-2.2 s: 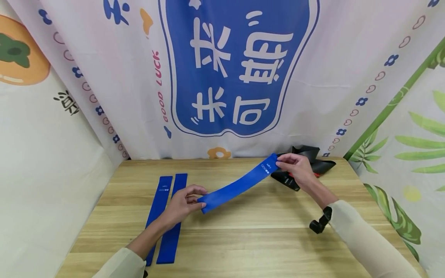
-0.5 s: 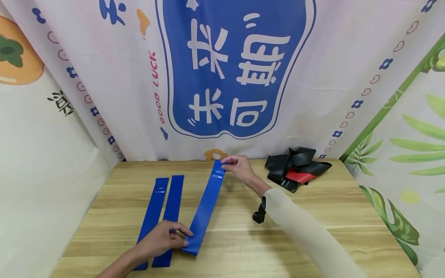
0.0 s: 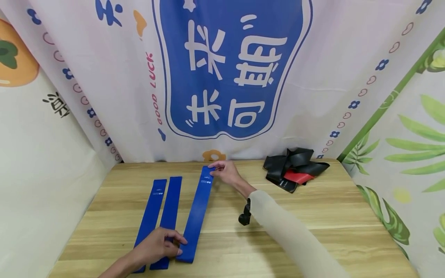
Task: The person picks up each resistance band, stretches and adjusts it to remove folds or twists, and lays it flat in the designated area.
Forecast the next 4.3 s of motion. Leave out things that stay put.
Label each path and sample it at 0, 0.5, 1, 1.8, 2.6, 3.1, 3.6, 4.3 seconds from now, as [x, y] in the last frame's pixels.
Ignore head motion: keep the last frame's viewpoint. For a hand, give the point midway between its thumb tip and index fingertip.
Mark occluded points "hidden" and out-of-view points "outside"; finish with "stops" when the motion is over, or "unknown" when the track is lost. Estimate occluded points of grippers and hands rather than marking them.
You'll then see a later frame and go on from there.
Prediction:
blue resistance band: [198, 212] [193, 215] [190, 217] [188, 218] [190, 218] [189, 222] stops
left hand: [178, 248] [177, 251] [176, 253] [175, 254] [182, 239] [190, 229] [197, 220] [209, 205]
right hand: [203, 170] [194, 173] [190, 177] [188, 180] [189, 180] [197, 178] [212, 180] [243, 175]

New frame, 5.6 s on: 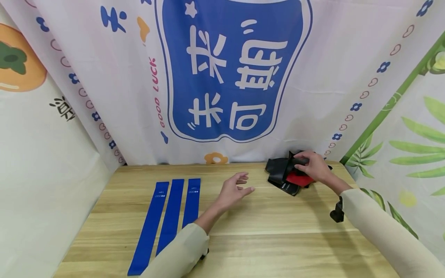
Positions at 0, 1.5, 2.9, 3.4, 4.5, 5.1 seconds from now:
black resistance band: [290, 163] [285, 165] [286, 170] [281, 172] [277, 174] [273, 170]
left hand: [245, 180] [268, 177] [271, 179] [269, 180] [265, 182] [260, 174]
right hand: [288, 162] [291, 158] [288, 159] [285, 165] [276, 158] [277, 149]

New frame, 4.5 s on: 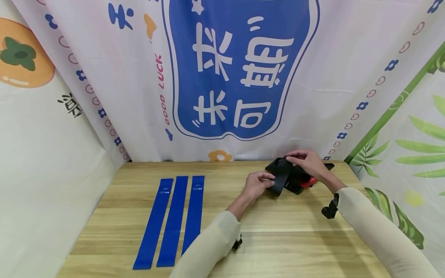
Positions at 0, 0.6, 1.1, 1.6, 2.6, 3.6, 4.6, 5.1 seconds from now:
black resistance band: [282, 172] [278, 168] [276, 167] [276, 168] [276, 161] [279, 166] [267, 168] [256, 176]
left hand: [268, 180] [264, 172] [262, 165] [265, 168] [263, 165] [269, 166] [259, 184] [247, 196]
right hand: [281, 157] [281, 148] [277, 147] [275, 148] [278, 135] [282, 126] [271, 124] [259, 131]

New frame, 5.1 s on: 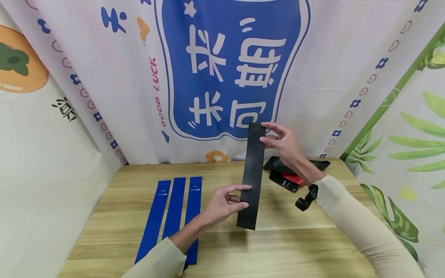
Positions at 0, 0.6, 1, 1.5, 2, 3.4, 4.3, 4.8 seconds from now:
black resistance band: [252, 175] [238, 185] [231, 195] [227, 201] [218, 207] [210, 213] stops
left hand: [243, 196] [229, 209] [221, 219] [214, 226] [207, 232] [205, 242] [211, 229] [215, 214]
right hand: [254, 131] [242, 144] [232, 155] [223, 164] [215, 171] [207, 180] [218, 179] [230, 178]

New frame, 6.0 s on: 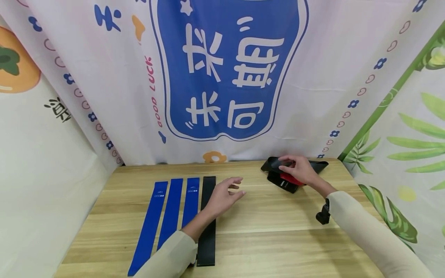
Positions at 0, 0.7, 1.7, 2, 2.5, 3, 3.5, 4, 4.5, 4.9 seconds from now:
black resistance band: [280, 164] [285, 166] [285, 167] [284, 167] [285, 168] [287, 165] [281, 161] [275, 167] [276, 170] [271, 171]
left hand: [238, 185] [252, 172] [269, 169] [268, 170] [267, 170] [262, 164] [255, 158] [251, 159] [252, 163] [250, 166]
right hand: [272, 164] [284, 162] [286, 165] [286, 167] [288, 168] [289, 162] [281, 158] [272, 160] [272, 151] [274, 147]

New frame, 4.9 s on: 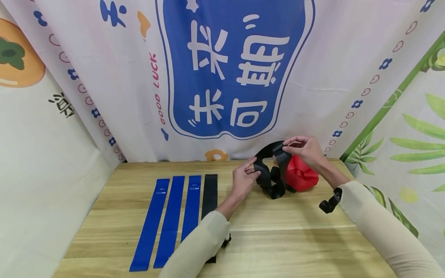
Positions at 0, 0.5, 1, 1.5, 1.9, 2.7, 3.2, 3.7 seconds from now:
black resistance band: [273, 170] [271, 168] [271, 168] [273, 166] [274, 164] [275, 156] [272, 152] [271, 153]
left hand: [252, 164] [246, 160] [240, 157] [246, 162] [248, 163] [249, 164] [248, 161] [253, 162]
right hand: [277, 146] [277, 140] [280, 137] [283, 135] [284, 135] [287, 126] [283, 125] [279, 126]

